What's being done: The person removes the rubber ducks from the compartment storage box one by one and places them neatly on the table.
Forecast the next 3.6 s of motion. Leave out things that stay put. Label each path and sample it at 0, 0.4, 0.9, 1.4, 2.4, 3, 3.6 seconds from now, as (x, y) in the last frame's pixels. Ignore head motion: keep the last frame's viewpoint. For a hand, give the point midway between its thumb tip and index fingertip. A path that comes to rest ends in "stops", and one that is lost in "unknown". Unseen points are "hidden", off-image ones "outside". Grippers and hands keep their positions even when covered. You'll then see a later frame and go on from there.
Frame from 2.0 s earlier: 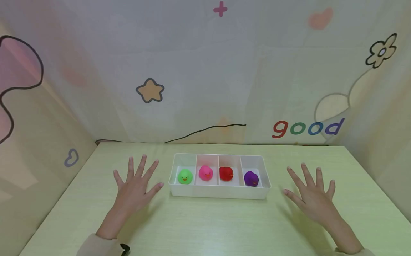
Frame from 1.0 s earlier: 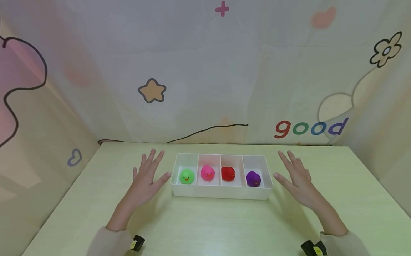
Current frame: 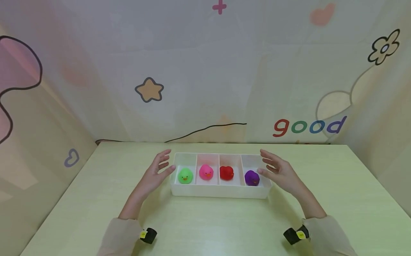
purple rubber duck: (252, 178) (252, 178) (252, 178) (251, 178) (260, 165) (282, 171) (287, 191)
left hand: (178, 156) (182, 161) (183, 165) stops
right hand: (257, 158) (251, 164) (247, 171) (247, 177) (258, 165) (279, 169) (283, 187)

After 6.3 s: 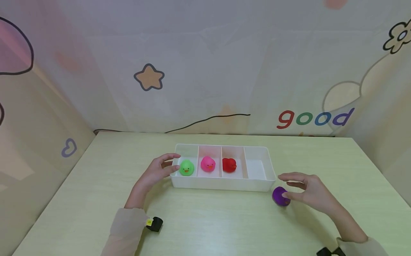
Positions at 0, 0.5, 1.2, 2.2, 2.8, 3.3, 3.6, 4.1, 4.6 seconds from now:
red rubber duck: (229, 165) (229, 165) (229, 165) (228, 164) (228, 165) (231, 162) (234, 160) (246, 156) (265, 159)
right hand: (277, 182) (264, 170) (240, 158) (225, 164) (223, 164) (227, 163) (233, 158) (247, 154) (265, 157)

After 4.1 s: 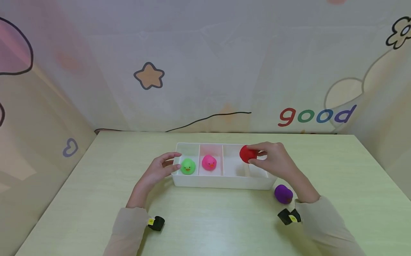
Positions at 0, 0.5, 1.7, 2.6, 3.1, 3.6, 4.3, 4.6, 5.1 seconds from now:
red rubber duck: (248, 154) (267, 157) (301, 182) (303, 195) stops
right hand: (248, 153) (266, 155) (299, 178) (299, 190) (298, 192) (297, 185) (269, 170) (254, 167) (230, 160)

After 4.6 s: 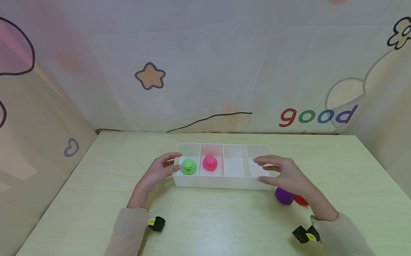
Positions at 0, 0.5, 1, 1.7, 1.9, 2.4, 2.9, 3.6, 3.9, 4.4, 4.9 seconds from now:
pink rubber duck: (210, 163) (210, 163) (210, 163) (208, 164) (208, 165) (209, 162) (215, 157) (236, 156) (254, 160) (272, 175) (289, 194)
right hand: (254, 167) (231, 161) (212, 158) (209, 165) (210, 164) (210, 163) (215, 157) (238, 156) (255, 159) (272, 174) (289, 192)

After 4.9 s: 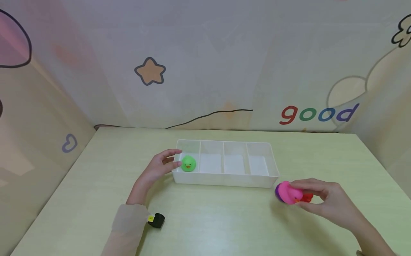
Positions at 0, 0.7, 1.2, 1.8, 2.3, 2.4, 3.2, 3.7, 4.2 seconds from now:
pink rubber duck: (290, 193) (296, 212) stops
right hand: (289, 190) (293, 207) (290, 211) (289, 210) (288, 204) (288, 202) (246, 180) (221, 173) (198, 160)

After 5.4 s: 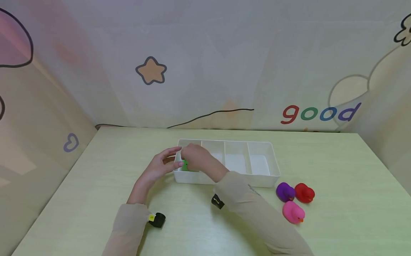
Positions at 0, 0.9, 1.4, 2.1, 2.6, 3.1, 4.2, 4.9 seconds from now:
green rubber duck: (186, 165) (194, 151) (212, 154) (258, 162) (279, 171) (297, 181) (316, 208) (314, 214)
right hand: (191, 162) (197, 151) (215, 152) (259, 159) (278, 168) (296, 177) (314, 203) (311, 208)

